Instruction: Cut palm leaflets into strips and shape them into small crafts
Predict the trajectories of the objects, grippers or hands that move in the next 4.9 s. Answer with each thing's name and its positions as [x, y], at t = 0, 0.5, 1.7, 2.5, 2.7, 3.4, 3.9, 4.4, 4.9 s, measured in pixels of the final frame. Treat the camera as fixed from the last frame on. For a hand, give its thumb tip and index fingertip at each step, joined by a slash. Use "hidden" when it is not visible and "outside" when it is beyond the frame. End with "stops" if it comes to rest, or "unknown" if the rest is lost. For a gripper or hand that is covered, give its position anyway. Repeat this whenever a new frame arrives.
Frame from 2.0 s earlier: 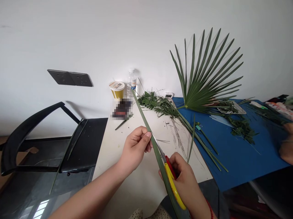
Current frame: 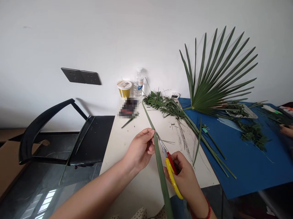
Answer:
scissors with yellow and red handles: [169, 163] [171, 163] [174, 167] [172, 165] [172, 164] [176, 169] [177, 171] [175, 169] [176, 168]
long green palm leaflet: [159, 158] [164, 158] [168, 161] [168, 162] [167, 162] [168, 160] [167, 163] [169, 165] [170, 167]
left hand: [157, 132]/[153, 137] [159, 131]/[155, 140] [155, 131]/[152, 140] [155, 130]/[150, 137] [154, 129]/[148, 136] [159, 134]/[154, 145] [156, 132]/[152, 140] [156, 132]/[152, 140] [159, 134]/[154, 143]
right hand: [162, 168]/[171, 167] [161, 167]/[171, 166] [164, 175]/[176, 174] [164, 170]/[173, 171] [163, 169]/[172, 170] [167, 169]/[177, 172] [169, 173]/[179, 175] [165, 171]/[177, 173] [166, 170]/[177, 171]

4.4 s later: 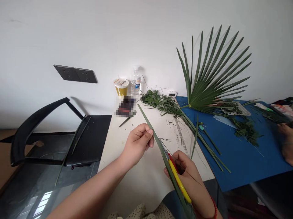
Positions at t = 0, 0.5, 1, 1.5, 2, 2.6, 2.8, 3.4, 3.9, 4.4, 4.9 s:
scissors with yellow and red handles: [173, 165] [173, 164] [172, 163] [172, 162] [172, 162] [171, 160] [171, 160] [172, 160] [172, 160] [172, 160] [172, 158]
long green palm leaflet: [166, 162] [167, 163] [167, 164] [168, 164] [169, 165] [169, 165] [170, 165] [171, 166] [170, 166] [171, 168] [173, 167]
right hand: [163, 167]/[174, 169] [164, 166]/[175, 167] [162, 167]/[173, 166] [162, 165]/[174, 165] [163, 163]/[175, 163] [161, 160]/[172, 162] [162, 161]/[173, 162] [163, 161]/[175, 162] [164, 159]/[174, 161] stops

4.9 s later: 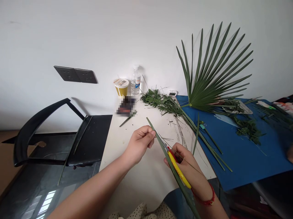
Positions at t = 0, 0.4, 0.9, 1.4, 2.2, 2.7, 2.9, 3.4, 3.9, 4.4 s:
scissors with yellow and red handles: [172, 157] [170, 155] [163, 146] [162, 148] stops
long green palm leaflet: [173, 167] [171, 166] [142, 133] [141, 118] [168, 130] [167, 123] [167, 121] [154, 132] [152, 132] [155, 129]
left hand: [154, 131]/[152, 139] [154, 129]/[150, 137] [124, 110]/[122, 117] [109, 94]/[107, 103] [136, 144]/[139, 155] [151, 134]/[151, 130] [153, 133]/[151, 133] [151, 133]/[147, 132] [152, 132]/[147, 131] [152, 136]/[151, 140]
right hand: [164, 157]/[175, 160] [163, 156]/[173, 158] [165, 149]/[168, 150] [165, 152]/[165, 149] [167, 128]/[164, 133] [165, 122]/[164, 128] [163, 121]/[163, 126] [164, 119]/[164, 120] [161, 124]/[162, 122] [158, 127]/[156, 129]

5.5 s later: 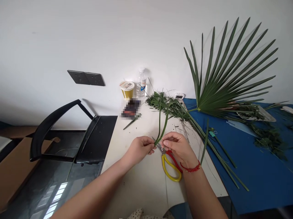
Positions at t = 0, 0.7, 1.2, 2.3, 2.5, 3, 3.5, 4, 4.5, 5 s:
left hand: [155, 146]/[155, 145] [156, 152]/[157, 143] [159, 147]/[156, 145] [158, 146]/[156, 149] [159, 147]/[157, 149] [159, 152]/[159, 153] [160, 148]/[158, 152] [160, 146]/[158, 152] stops

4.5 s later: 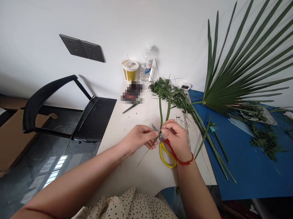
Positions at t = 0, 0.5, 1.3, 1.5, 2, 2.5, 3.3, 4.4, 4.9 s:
long green palm leaflet: [162, 128] [161, 127] [160, 127] [160, 127] [160, 127] [162, 127] [167, 134] [165, 131] [162, 130]
left hand: [163, 134]/[157, 140] [161, 135]/[158, 141] [157, 145]/[160, 143] [158, 147]/[161, 143] [162, 140]/[159, 140] [163, 139]/[157, 142] [160, 148]/[157, 152] [151, 130]/[151, 134] [149, 127]/[148, 130]
right hand: [162, 129]/[163, 132] [161, 130]/[162, 134] [160, 131]/[162, 135] [160, 131]/[161, 135] [161, 130]/[162, 134] [164, 131]/[163, 134] [161, 137]/[157, 138] [191, 140]/[180, 135] [188, 147]/[163, 143]

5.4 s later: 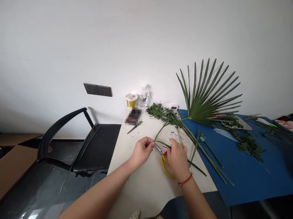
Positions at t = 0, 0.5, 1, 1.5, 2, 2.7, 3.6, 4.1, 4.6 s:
long green palm leaflet: [161, 143] [160, 140] [162, 141] [159, 142] [157, 132] [163, 133] [158, 138] [156, 143] [153, 146]
left hand: [154, 142]/[153, 145] [147, 135]/[146, 138] [152, 143]/[151, 145] [154, 142]/[151, 144] [151, 142]/[151, 144] [152, 143]/[151, 146] [152, 144]/[153, 147] [153, 142]/[152, 145] [151, 138]/[150, 142]
right hand: [171, 147]/[168, 139] [190, 158]/[187, 154] [207, 151]/[204, 148] [185, 155]/[178, 150] [170, 138]/[168, 142] [184, 135]/[183, 138] [159, 148]/[162, 133] [155, 149]/[162, 134] [152, 164]/[156, 143]

